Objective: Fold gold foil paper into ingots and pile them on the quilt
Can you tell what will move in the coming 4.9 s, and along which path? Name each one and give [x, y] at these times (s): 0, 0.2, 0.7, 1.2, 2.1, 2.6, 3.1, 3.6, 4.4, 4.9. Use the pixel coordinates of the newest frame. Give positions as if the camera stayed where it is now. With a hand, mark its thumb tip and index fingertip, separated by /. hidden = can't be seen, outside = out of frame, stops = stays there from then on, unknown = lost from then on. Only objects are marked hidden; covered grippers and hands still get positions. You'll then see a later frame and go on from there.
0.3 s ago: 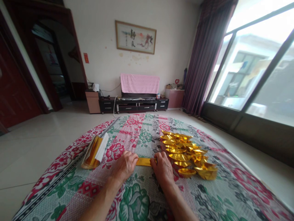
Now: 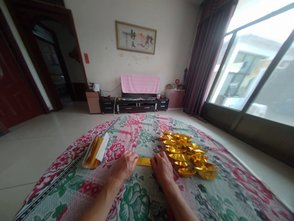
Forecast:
left hand: [137, 158]/[139, 160] [137, 157]/[138, 160] [136, 158]/[136, 159] [137, 157]/[136, 159] [137, 158]/[136, 159] [136, 158]/[136, 159] [145, 162]/[136, 158] [134, 161]/[135, 159] [139, 161]/[136, 160] [138, 161]/[135, 159]
right hand: [154, 157]/[154, 162] [154, 157]/[154, 162] [153, 157]/[154, 160] [153, 157]/[153, 161] [157, 161]/[152, 162] [152, 161]/[153, 162] [152, 162]/[154, 162] [152, 162]/[154, 162] [155, 162]/[153, 161] [159, 163]/[153, 158]

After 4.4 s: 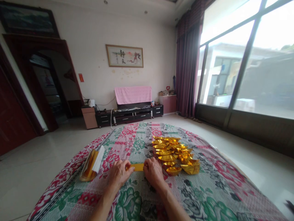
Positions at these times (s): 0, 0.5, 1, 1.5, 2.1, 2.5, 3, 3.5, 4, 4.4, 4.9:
left hand: [132, 168]/[130, 167] [131, 167]/[129, 166] [131, 167]/[130, 161] [129, 166]/[130, 160] [124, 167]/[129, 166] [124, 169]/[129, 168] [127, 166]/[128, 170] [128, 166]/[127, 170] [128, 166]/[127, 169] [128, 167]/[126, 171] [128, 167]/[126, 172]
right hand: [146, 166]/[145, 166] [151, 166]/[145, 162] [147, 167]/[145, 164] [146, 164]/[143, 164] [145, 170]/[142, 170] [143, 171]/[140, 170] [143, 166]/[141, 170] [144, 164]/[142, 166] [143, 165]/[143, 170] stops

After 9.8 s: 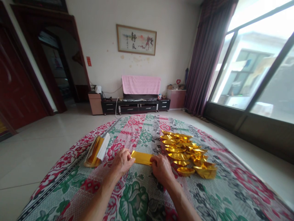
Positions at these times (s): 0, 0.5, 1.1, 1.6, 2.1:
right hand: [155, 161]/[151, 162] [155, 162]/[152, 163] [154, 161]/[150, 163] [147, 162]/[151, 164] [154, 161]/[151, 163]

